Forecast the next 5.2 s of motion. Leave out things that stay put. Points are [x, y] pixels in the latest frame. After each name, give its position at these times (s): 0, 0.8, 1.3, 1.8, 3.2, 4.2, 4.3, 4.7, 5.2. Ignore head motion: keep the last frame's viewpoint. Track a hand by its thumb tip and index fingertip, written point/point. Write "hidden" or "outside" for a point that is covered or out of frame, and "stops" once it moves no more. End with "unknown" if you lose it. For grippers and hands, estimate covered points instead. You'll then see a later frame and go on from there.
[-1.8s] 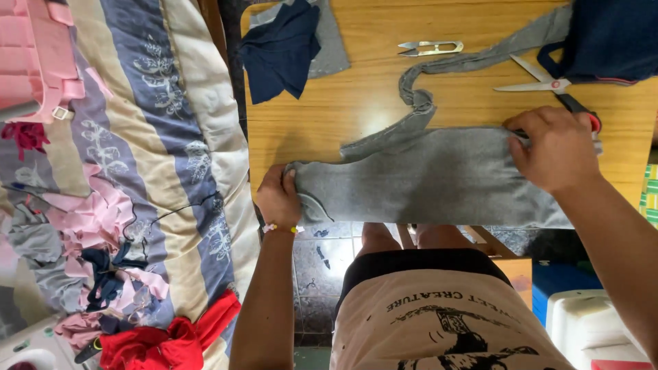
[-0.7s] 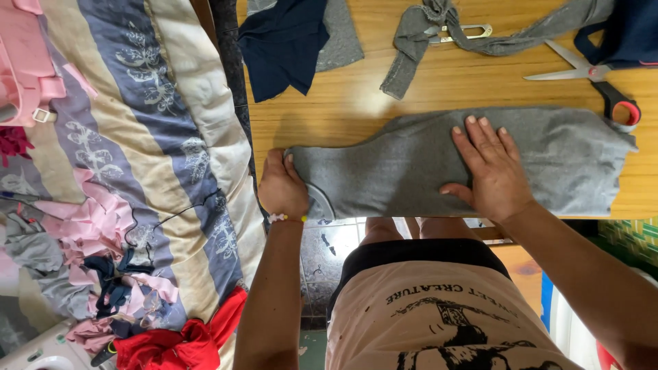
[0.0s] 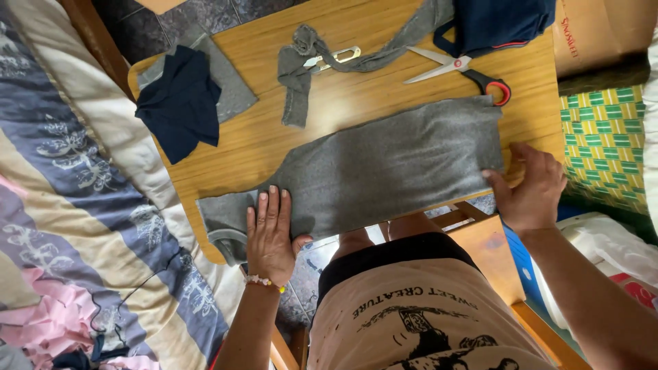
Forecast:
large navy shirt panel: [499, 23] [499, 23] [499, 23] [499, 23] outside outside outside outside [369, 109]
left hand: [312, 235]/[285, 193] [352, 229]/[343, 183] [334, 224]/[297, 173] [337, 212]/[298, 160] outside outside outside outside outside
right hand: [480, 175]/[511, 150] [404, 183]/[399, 157] [398, 195]/[409, 134] [506, 48]/[540, 21] outside outside outside outside outside

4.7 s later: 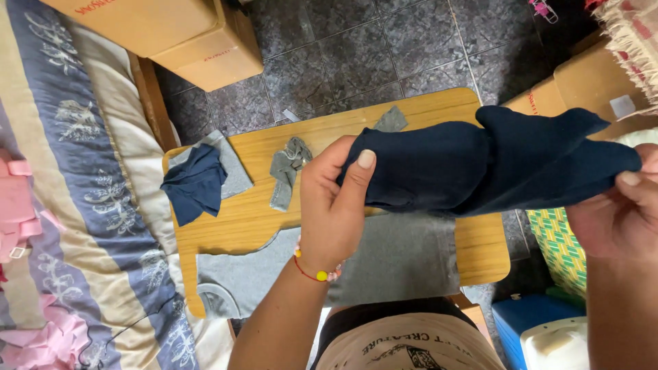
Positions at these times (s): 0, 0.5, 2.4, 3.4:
large navy shirt panel: [483, 164] [280, 245] [356, 297] [302, 272]
left hand: [369, 153]/[384, 163] [463, 239]/[526, 236] [172, 308]/[173, 308] [184, 275]/[188, 273]
right hand: [621, 179]/[628, 165] [462, 244]/[471, 204] [445, 226]/[444, 222] [386, 247]/[395, 243]

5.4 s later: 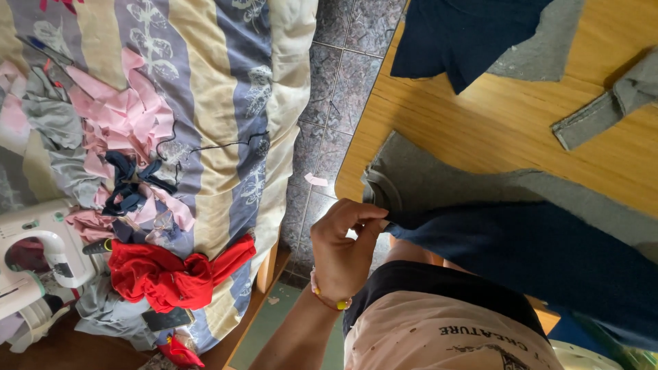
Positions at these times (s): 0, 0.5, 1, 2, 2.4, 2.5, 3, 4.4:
large navy shirt panel: [545, 252] [522, 227] [518, 232] [528, 230] [533, 230] [533, 229] [531, 227] [538, 228]
left hand: [384, 214]/[384, 211] [377, 162]/[373, 157] [389, 155]/[384, 154] [484, 185]/[517, 168] [507, 178]/[514, 162] [507, 177]/[504, 164] [504, 173]/[498, 177] [517, 178]/[514, 166]

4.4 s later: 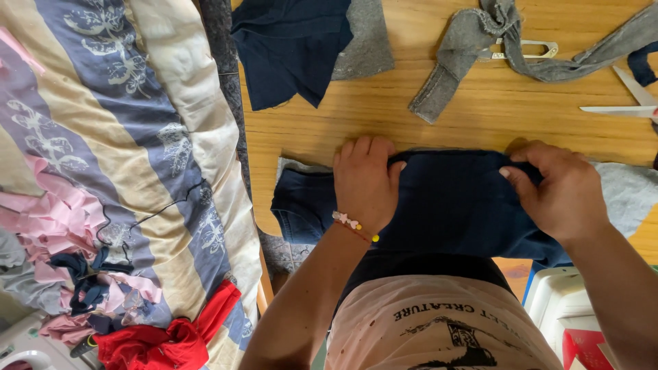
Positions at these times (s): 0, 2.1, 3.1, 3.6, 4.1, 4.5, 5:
long gray fabric strip: [522, 64] [542, 59] [336, 212] [173, 285] [111, 241] [81, 219] [81, 219]
large navy shirt panel: [437, 202] outside [579, 72] [458, 61] [474, 50] stops
stack of small navy and gray fabric pieces: [303, 47] [303, 47] [303, 47] [303, 47] [303, 47] [303, 47] [324, 19]
red and black handled scissors: [648, 111] [648, 111] [648, 111] [652, 108] [657, 105] outside [633, 98]
left hand: [401, 165]/[391, 156] [579, 39]/outside [348, 277]/[332, 250] outside [92, 222]/[30, 200] [284, 46]/outside [314, 33]/outside
right hand: [507, 169]/[514, 157] outside unknown

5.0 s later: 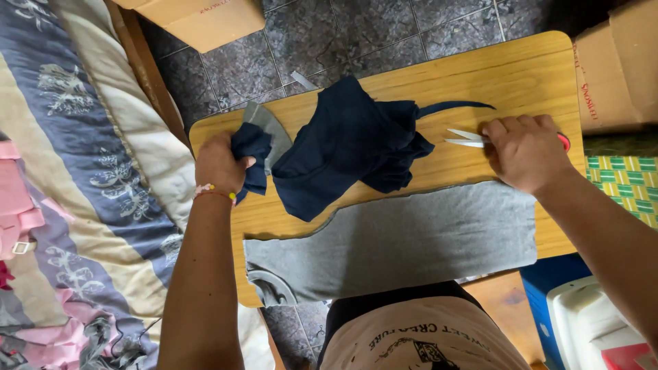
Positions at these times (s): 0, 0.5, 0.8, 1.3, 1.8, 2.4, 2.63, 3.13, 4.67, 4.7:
large navy shirt panel: [350, 144] [350, 144] [350, 144] [350, 144] [350, 144] [350, 144] [350, 144] [350, 144] [558, 263] [555, 255]
stack of small navy and gray fabric pieces: [255, 149] [301, 203] [453, 278] [496, 360] [486, 334] stops
red and black handled scissors: [488, 141] [541, 214] [492, 318] outside outside [482, 347] stops
left hand: [250, 159]/[236, 141] [307, 207]/[295, 179] [471, 292]/[470, 261] [459, 365]/[457, 332] [414, 362]/[412, 341] [429, 363]/[437, 344] [411, 330]/[417, 310] [306, 270]/[292, 238] [381, 136]/[387, 117] [378, 132]/[385, 119]
right hand: [493, 148]/[490, 133] [496, 202]/[490, 185] [446, 309]/[465, 268] outside [494, 361]/[489, 368] [503, 343]/[516, 345] [541, 318]/[553, 318] [422, 207]/[424, 196] [637, 244]/[628, 248] [637, 245]/[627, 250]

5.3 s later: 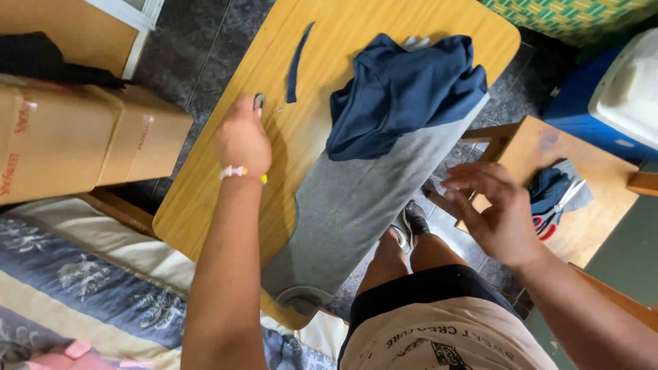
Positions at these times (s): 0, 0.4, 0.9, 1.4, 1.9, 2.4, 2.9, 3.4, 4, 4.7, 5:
large gray shirt panel: [360, 195] [360, 195] [360, 195] [360, 195] [362, 184] [367, 184] [356, 158] [368, 152] [384, 290] outside [328, 147]
large navy shirt panel: [403, 92] [403, 92] [403, 92] [403, 92] [390, 89] [385, 99] [272, 213] [284, 208] hidden hidden outside
small metal thread snips: [258, 103] [465, 238] [508, 232] [510, 222] [510, 222] hidden hidden hidden hidden hidden hidden
left hand: [256, 109]/[254, 111] [479, 243]/[474, 242] [476, 267]/[473, 256] [369, 278]/[361, 259] [276, 277]/[251, 263] [272, 289]/[265, 284] [293, 259]/[290, 252] [310, 260]/[304, 249] outside outside [191, 265]/[103, 286]
right hand: [449, 195]/[444, 186] [461, 254]/[457, 250] [518, 240]/[509, 242] [520, 206]/[518, 198] [365, 130]/[338, 118] [356, 69]/[352, 71] [279, 258]/[263, 266] [291, 260]/[295, 265] unknown

